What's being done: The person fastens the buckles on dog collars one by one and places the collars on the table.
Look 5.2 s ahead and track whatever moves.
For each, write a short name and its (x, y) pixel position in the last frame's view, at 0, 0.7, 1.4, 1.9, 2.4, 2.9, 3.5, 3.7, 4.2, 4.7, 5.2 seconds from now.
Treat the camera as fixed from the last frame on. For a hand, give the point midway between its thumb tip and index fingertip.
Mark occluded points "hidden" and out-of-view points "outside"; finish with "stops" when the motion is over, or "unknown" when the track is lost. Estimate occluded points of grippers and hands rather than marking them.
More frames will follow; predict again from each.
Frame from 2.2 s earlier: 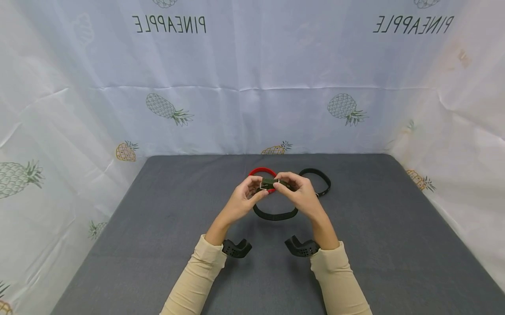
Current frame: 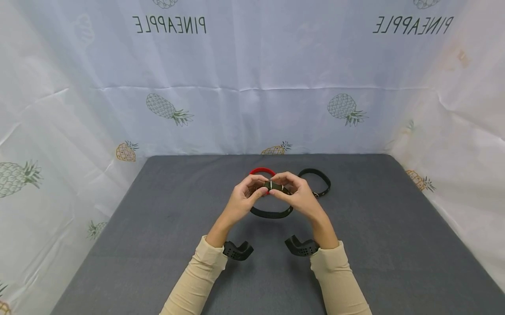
left hand: (267, 187) (267, 187) (258, 181) (248, 174) (246, 174) (244, 173) (252, 176) (257, 179) (265, 186) stops

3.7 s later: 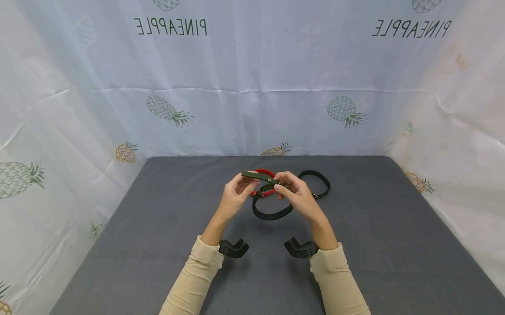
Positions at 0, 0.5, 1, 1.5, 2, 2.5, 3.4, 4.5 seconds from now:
left hand: (257, 180) (265, 188) (266, 190) (266, 191) (267, 193) (266, 194) (268, 191) (269, 192)

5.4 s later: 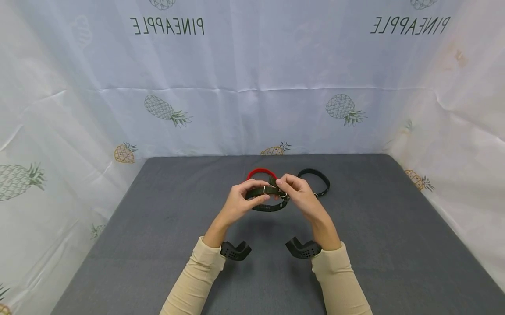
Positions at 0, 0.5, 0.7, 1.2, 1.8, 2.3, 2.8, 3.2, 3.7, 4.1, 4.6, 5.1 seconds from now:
dark green dog collar: (267, 195) (262, 195) (263, 196) (263, 194) (264, 196) (264, 197) (264, 197) (264, 193) (261, 191) (261, 191) (261, 191) (258, 187)
left hand: (269, 194) (266, 193) (266, 193) (267, 192) (268, 192) (264, 188) (265, 191) (258, 182) (253, 179) (251, 180) (251, 182) (239, 175)

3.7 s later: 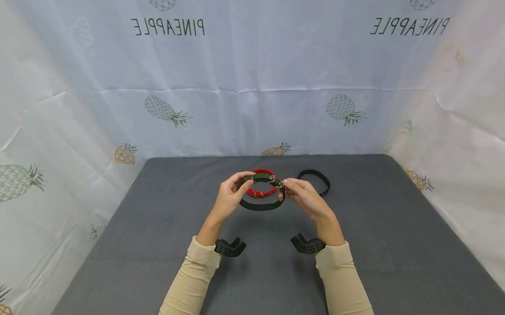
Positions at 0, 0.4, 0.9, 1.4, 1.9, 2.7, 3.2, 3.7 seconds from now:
dark green dog collar: (261, 192) (261, 191) (261, 191) (258, 188) (247, 181) (226, 178) (223, 180) (218, 182)
left hand: (254, 179) (251, 181) (251, 182) (240, 176) (223, 168) (201, 164) stops
right hand: (281, 187) (281, 188) (281, 188) (275, 185) (262, 181) (235, 181) (227, 185) (218, 190)

